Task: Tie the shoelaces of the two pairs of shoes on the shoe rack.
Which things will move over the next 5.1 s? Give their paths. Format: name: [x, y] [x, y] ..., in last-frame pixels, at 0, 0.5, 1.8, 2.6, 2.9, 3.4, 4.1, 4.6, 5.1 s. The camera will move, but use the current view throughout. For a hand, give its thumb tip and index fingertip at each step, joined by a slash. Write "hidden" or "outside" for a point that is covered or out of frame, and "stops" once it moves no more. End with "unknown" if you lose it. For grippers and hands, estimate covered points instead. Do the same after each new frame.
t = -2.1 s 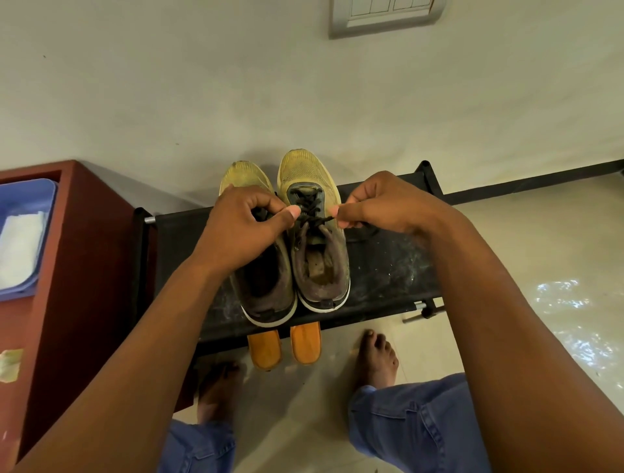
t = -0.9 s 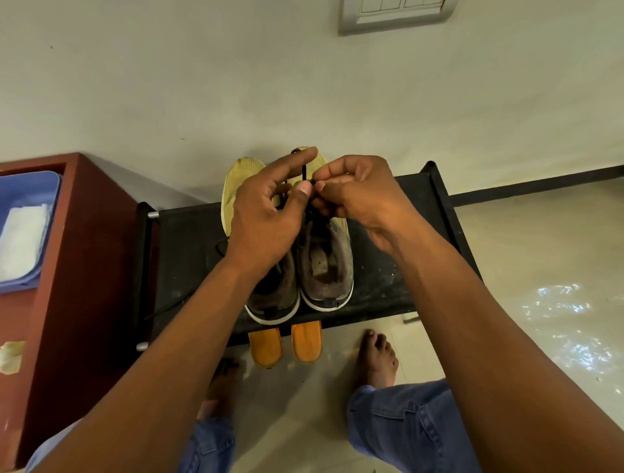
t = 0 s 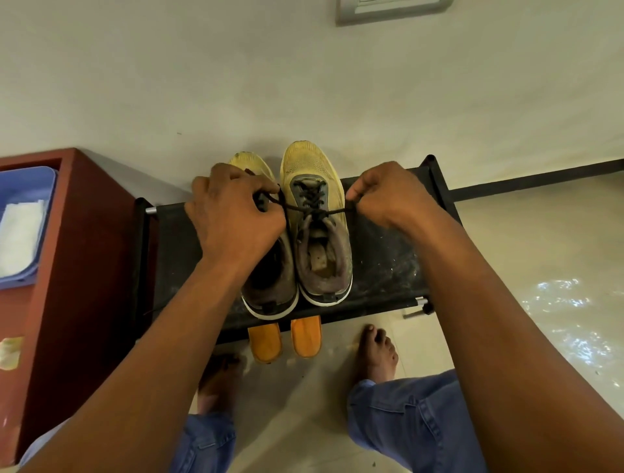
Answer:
left hand: [268, 203]/[277, 186] [317, 228]/[306, 201] [309, 209]/[306, 194] [307, 209]/[304, 198] [303, 212]/[304, 196] [306, 219]/[305, 210] [304, 223]/[305, 215] [306, 226]/[307, 212] [309, 223]/[307, 201]
right hand: [363, 200]/[346, 200] [322, 228]/[333, 206] [323, 252]/[322, 230] [322, 212]/[328, 216] [319, 210]/[323, 211] [323, 211]/[323, 208] [328, 228]/[327, 216] [326, 219]/[326, 219] [329, 225]/[328, 220]

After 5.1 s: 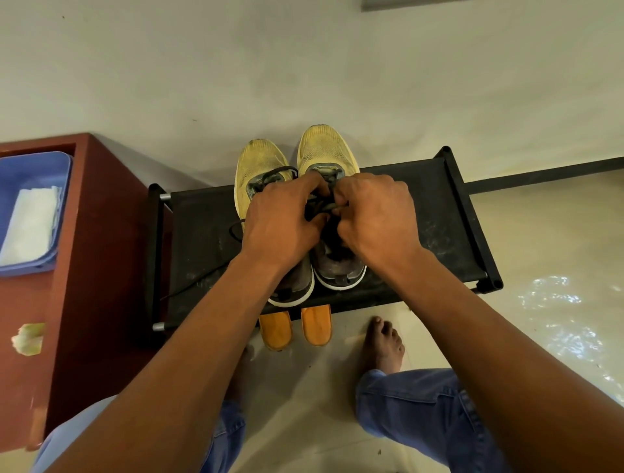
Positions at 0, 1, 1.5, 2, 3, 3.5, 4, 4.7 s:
left hand: [328, 213]/[326, 191] [309, 201]/[308, 196] [320, 164]/[325, 163] [321, 177]/[319, 152] [323, 176]/[303, 136] [332, 179]/[304, 133] [321, 188]/[311, 139] [334, 192]/[327, 125]
right hand: [348, 216]/[347, 211] [361, 203]/[369, 210] [350, 159]/[339, 164] [344, 177]/[333, 156] [338, 179]/[338, 143] [337, 180]/[343, 140] [347, 178]/[350, 144] [338, 186]/[344, 183]

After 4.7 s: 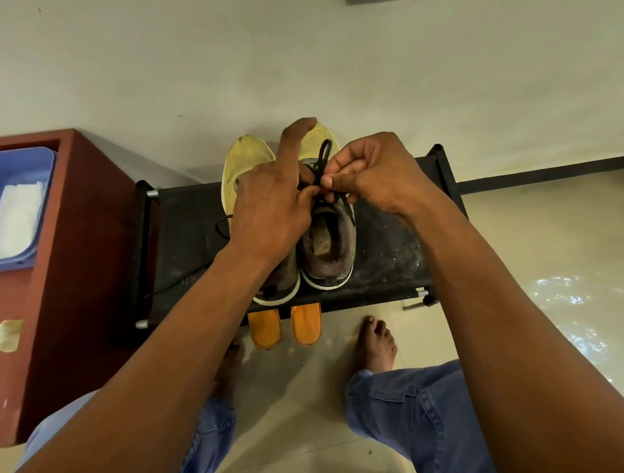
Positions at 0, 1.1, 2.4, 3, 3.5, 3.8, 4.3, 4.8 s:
left hand: [319, 190]/[310, 120] [315, 183]/[291, 117] [324, 183]/[316, 182] [321, 175]/[311, 193] [312, 165]/[326, 181] [318, 165]/[317, 177] [304, 171]/[301, 185] [298, 178]/[288, 190]
right hand: [323, 184]/[329, 180] [322, 186]/[331, 177] [324, 178]/[323, 172] [315, 179]/[319, 171] [324, 183]/[326, 172] [323, 184]/[326, 177] [333, 188]/[332, 187] [347, 195]/[350, 197]

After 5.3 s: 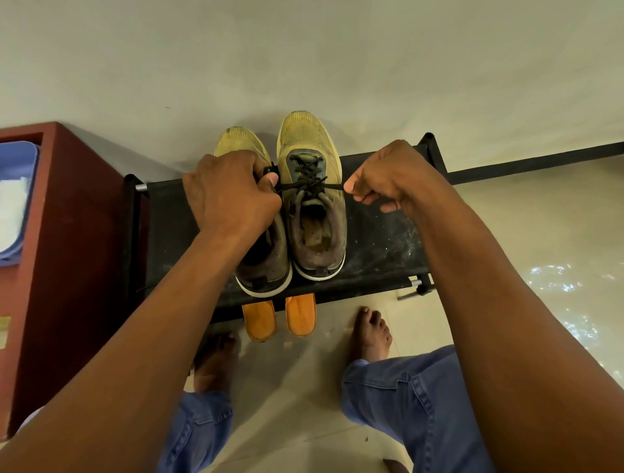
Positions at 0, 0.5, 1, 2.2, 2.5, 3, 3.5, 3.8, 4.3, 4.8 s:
yellow and grey sneaker with black laces: [311, 195] [311, 195] [312, 195] [332, 200] stops
left hand: [272, 171]/[260, 183] [286, 167]/[271, 148] [307, 207]/[282, 199] [229, 169]/[244, 162] [229, 196]/[219, 187] [241, 212]/[223, 199] [230, 216]/[218, 208] [223, 214]/[216, 208] [221, 211]/[222, 207] [216, 205]/[220, 208]
right hand: [349, 189]/[348, 190] [330, 171]/[338, 171] [319, 213]/[338, 194] [286, 175]/[287, 159] [258, 203]/[254, 186] [259, 209]/[264, 184] [277, 211]/[253, 191] [251, 232]/[238, 205] [259, 220]/[248, 204] [254, 199]/[253, 200]

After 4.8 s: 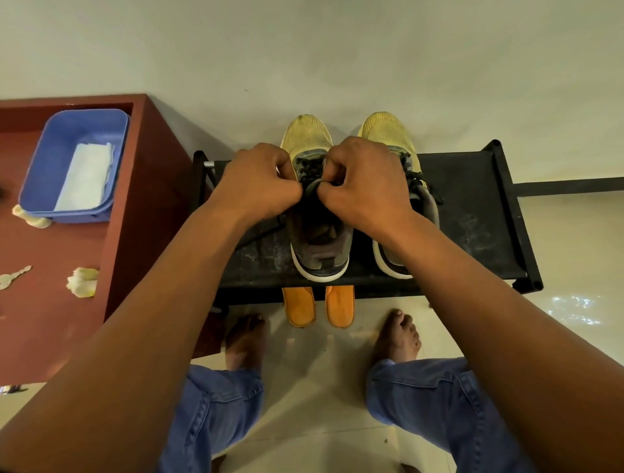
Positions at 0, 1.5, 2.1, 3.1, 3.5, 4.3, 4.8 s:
left hand: [289, 187]/[294, 190] [320, 191]/[313, 186] [289, 192]/[289, 195] [297, 164]/[302, 149] [303, 169]/[311, 163] [294, 170]/[302, 165] [298, 169]/[304, 166]
right hand: [330, 185]/[328, 186] [337, 189]/[337, 178] [355, 180]/[346, 179] [339, 159]/[331, 157] [333, 169]/[319, 160] [340, 169]/[329, 164] [342, 167]/[331, 164]

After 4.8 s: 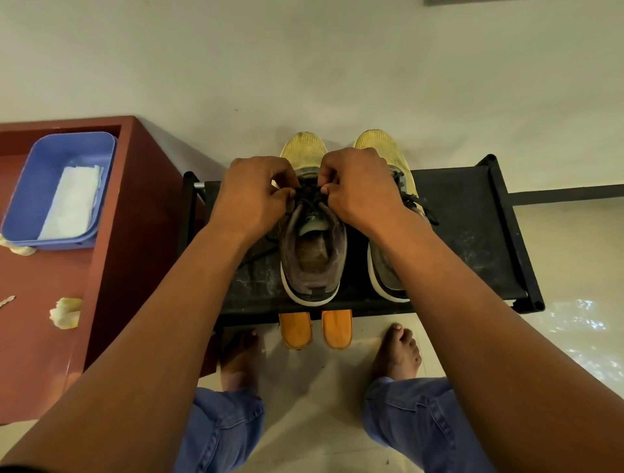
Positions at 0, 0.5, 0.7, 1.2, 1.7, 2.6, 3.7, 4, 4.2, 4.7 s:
left hand: [289, 191]/[295, 188] [284, 194]/[290, 189] [283, 194]/[289, 189] [290, 194]/[301, 185] [289, 187]/[294, 185] [289, 200]/[299, 198] [290, 199]/[292, 194] [291, 198]/[288, 193] [289, 206]/[287, 203] [288, 208]/[290, 202]
right hand: [334, 187]/[323, 185] [338, 189]/[326, 187] [337, 188]/[324, 187] [331, 192]/[319, 184] [332, 186]/[324, 183] [329, 194]/[319, 192] [326, 195]/[321, 189] [327, 194]/[323, 185] [328, 200]/[324, 195] [326, 201]/[318, 197]

